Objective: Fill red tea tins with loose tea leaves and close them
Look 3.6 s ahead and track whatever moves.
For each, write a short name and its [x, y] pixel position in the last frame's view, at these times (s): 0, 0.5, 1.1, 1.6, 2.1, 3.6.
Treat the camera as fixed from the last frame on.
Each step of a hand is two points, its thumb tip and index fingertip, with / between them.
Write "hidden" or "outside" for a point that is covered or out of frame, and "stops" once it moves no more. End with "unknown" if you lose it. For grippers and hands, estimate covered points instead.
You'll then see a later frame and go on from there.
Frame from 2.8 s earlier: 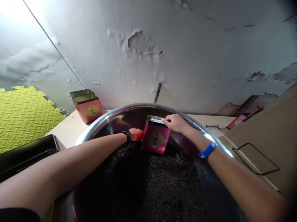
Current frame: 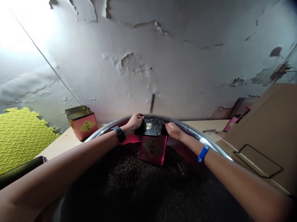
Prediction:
black tin lid with gold emblem: [152, 126] [153, 128] [158, 131] stops
left hand: [143, 117]/[145, 118] [146, 122]/[150, 119] [153, 127]/[154, 123] [152, 124]/[152, 126] [154, 137]/[156, 120] [152, 125]/[152, 122]
right hand: [162, 124]/[168, 131] [159, 124]/[171, 130] [162, 123]/[170, 130] [163, 122]/[169, 129] [167, 121]/[168, 128] [168, 127]/[163, 125]

